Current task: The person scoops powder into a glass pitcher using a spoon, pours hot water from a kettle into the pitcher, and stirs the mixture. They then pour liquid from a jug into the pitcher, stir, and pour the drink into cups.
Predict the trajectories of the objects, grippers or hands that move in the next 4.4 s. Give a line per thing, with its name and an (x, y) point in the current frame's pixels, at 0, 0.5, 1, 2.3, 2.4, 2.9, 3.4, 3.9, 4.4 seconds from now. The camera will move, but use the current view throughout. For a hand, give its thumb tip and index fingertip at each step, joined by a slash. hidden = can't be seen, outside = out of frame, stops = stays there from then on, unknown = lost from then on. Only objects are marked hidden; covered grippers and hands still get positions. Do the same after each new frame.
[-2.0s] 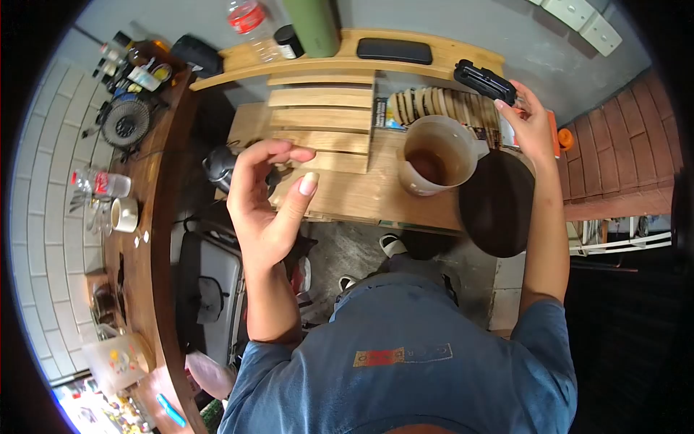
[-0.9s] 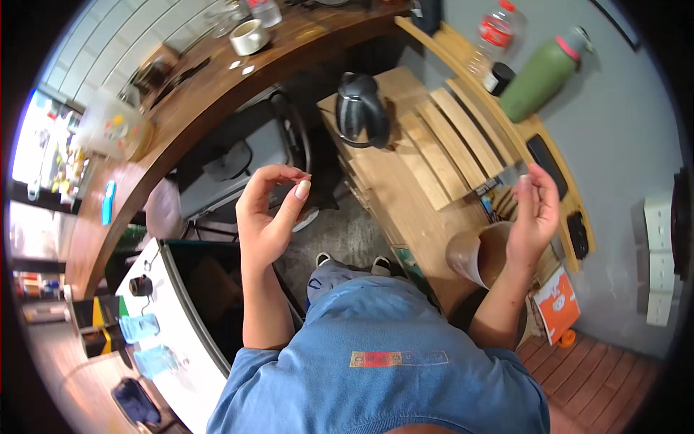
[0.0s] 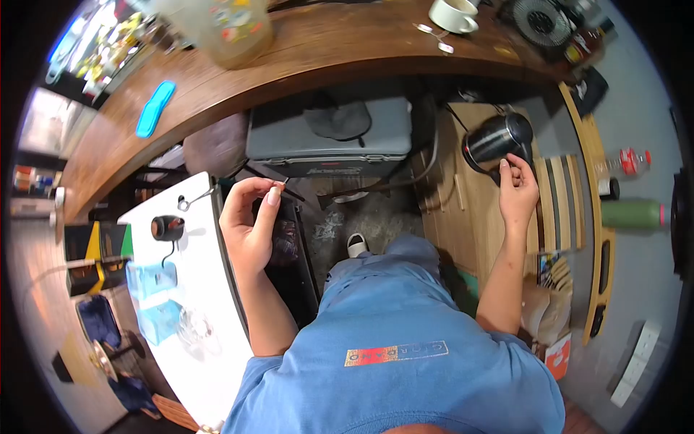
small glass pitcher: (200, 332) (200, 332) (200, 332) (200, 332) (200, 332) (195, 327) (192, 320) (184, 314) (183, 314)
left hand: (271, 190)/(270, 182) (434, 162)/(430, 149) (436, 181)/(431, 171) (180, 350)/(180, 355) (183, 348)/(184, 356) (189, 341)/(193, 346) (185, 340)/(183, 340) (174, 328)/(175, 327) (194, 324)/(203, 318)
right hand: (501, 162)/(507, 156) (511, 185)/(533, 169) (516, 155)/(519, 151) (175, 240)/(175, 236) (169, 238)/(168, 235) (135, 217)/(134, 214) (131, 267)/(125, 259) (127, 278)/(126, 274) (125, 279)/(126, 274)

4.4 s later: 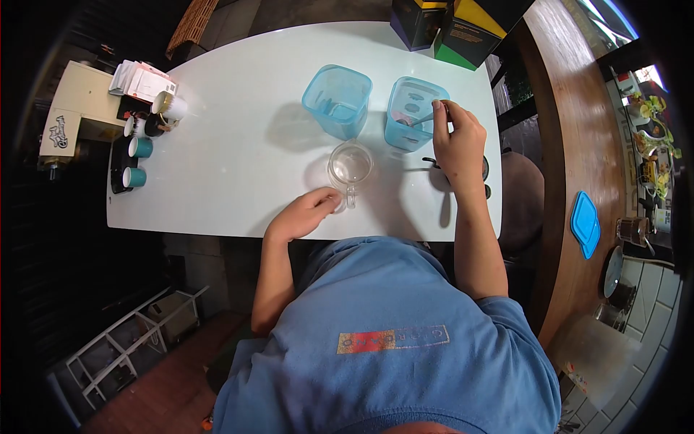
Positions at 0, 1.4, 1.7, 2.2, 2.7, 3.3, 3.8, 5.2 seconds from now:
large long-handled metal spoon: (428, 118) (427, 161) (474, 120) (431, 116) (427, 115) (463, 114) (451, 142) (472, 122)
left hand: (337, 193)/(340, 195) (338, 185)/(338, 201) (333, 189)/(333, 201) (326, 195)/(327, 205) (329, 190)/(328, 200) (331, 186)/(332, 198) (338, 182)/(343, 192) (336, 186)/(341, 193)
right hand: (437, 103)/(441, 102) (492, 184)/(476, 169) (530, 155)/(519, 139) (451, 106)/(452, 103) (446, 104)/(446, 105) (516, 116)/(504, 113) (524, 159)/(508, 146) (531, 151)/(521, 136)

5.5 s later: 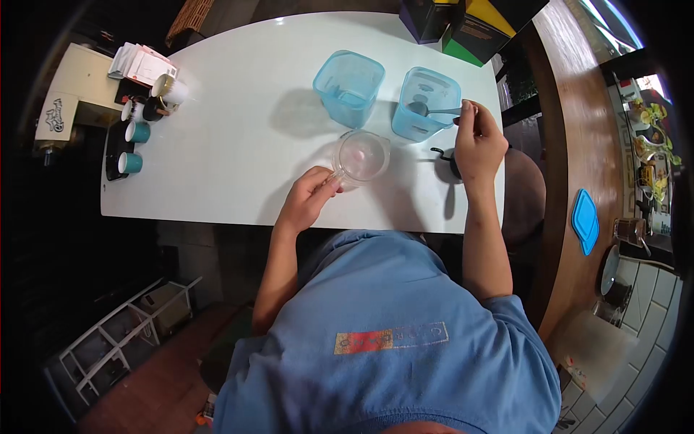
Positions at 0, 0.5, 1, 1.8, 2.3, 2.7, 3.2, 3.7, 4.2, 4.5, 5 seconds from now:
small glass pitcher: (362, 157) (360, 168) (373, 170) (387, 168) (387, 166) (389, 166) (401, 179) (394, 174) (401, 182) (389, 168) (399, 183)
black gooseneck kettle with wooden handle: (455, 164) (455, 164) (455, 164) (495, 173) (488, 162) (481, 156) (483, 156) (493, 158) (499, 162) (499, 166) (491, 164)
left hand: (335, 178)/(339, 186) (335, 183)/(339, 194) (347, 179)/(353, 187) (366, 179)/(357, 186) (368, 177)/(359, 181) (370, 184)/(364, 189) (380, 189)/(376, 196) (372, 189)/(370, 195) (379, 192)/(377, 199) (370, 184)/(367, 192) (374, 194)/(372, 203)
right hand: (466, 104)/(465, 101) (455, 104)/(461, 103) (496, 175)/(507, 174) (490, 200)/(478, 203) (486, 207)/(478, 203) (484, 205)/(479, 203) (486, 205)/(482, 199) (486, 207)/(484, 200) (489, 206)/(485, 201) stops

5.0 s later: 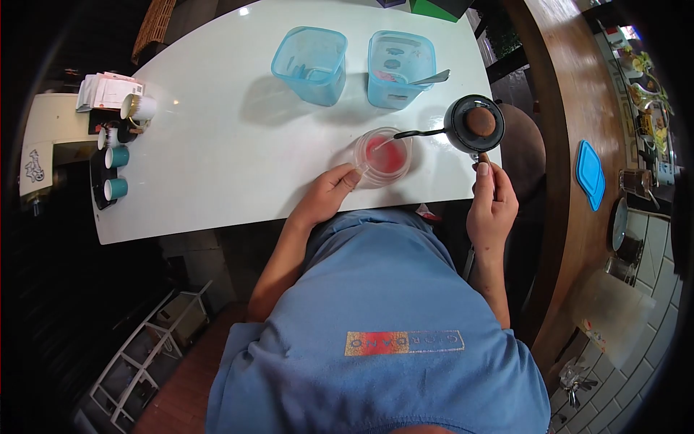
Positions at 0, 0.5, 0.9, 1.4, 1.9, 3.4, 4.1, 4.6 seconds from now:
small glass pitcher: (383, 156) (365, 135) (369, 149) (369, 154) (367, 138) (363, 140) (366, 145) (372, 147)
black gooseneck kettle with wooden handle: (474, 124) (473, 126) (474, 123) (476, 119) (475, 121) (466, 135) (454, 133) (454, 133)
left hand: (358, 172)/(358, 181) (345, 160)/(347, 169) (345, 166)/(345, 176) (341, 165)/(341, 177) (344, 159)/(344, 170) (342, 158)/(344, 175) (341, 160)/(342, 179) (349, 164)/(348, 181)
right hand: (485, 164)/(475, 162) (480, 169)/(477, 158) (482, 166)/(479, 156) (484, 162)/(479, 157) (482, 163)/(478, 157) (480, 162)/(464, 164) (460, 159)/(448, 161) (487, 190)/(500, 195)

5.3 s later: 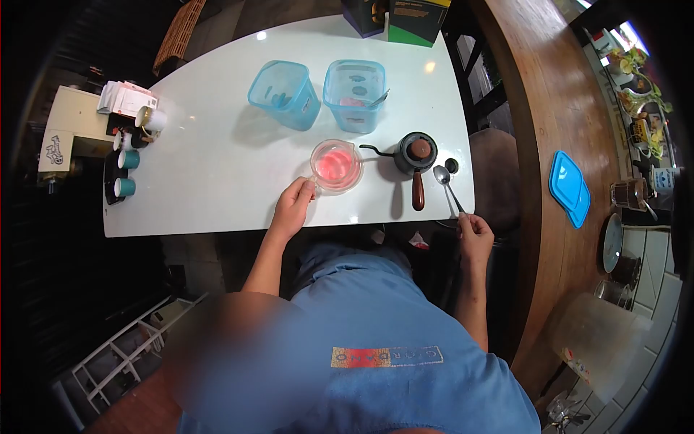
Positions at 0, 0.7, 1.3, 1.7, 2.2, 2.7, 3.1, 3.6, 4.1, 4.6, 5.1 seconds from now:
small metal spoon: (450, 191) (316, 165) (310, 150) (327, 167) (318, 169) (302, 165) (312, 170) (310, 172) (311, 159) (307, 165) (307, 165)
left hand: (310, 180)/(312, 193) (306, 183)/(309, 177) stops
right hand: (461, 212)/(460, 213) (366, 171)/(366, 165) (335, 167)/(333, 152) (340, 168)/(336, 159) (339, 167)/(335, 157) (331, 167)/(325, 157) (339, 163)/(334, 154) (338, 159)/(335, 153) (343, 145)/(344, 135) (366, 117)/(388, 106) (370, 82)/(375, 88)

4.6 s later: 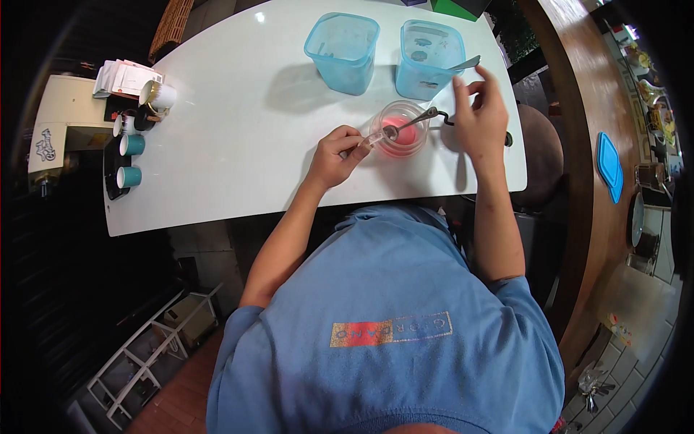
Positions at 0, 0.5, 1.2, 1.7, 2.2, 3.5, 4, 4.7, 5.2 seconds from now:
large long-handled metal spoon: (452, 69) (447, 60) (494, 66) (492, 104) (486, 68) (500, 61) (480, 142) (446, 59) (465, 60)
right hand: (452, 80)/(469, 72) (456, 45)/(455, 53) (542, 65)/(523, 63) (564, 133)/(542, 119) (534, 72)/(521, 68) (559, 63)/(537, 65) (528, 197)/(519, 169) (460, 36)/(461, 44) (490, 39)/(483, 49)

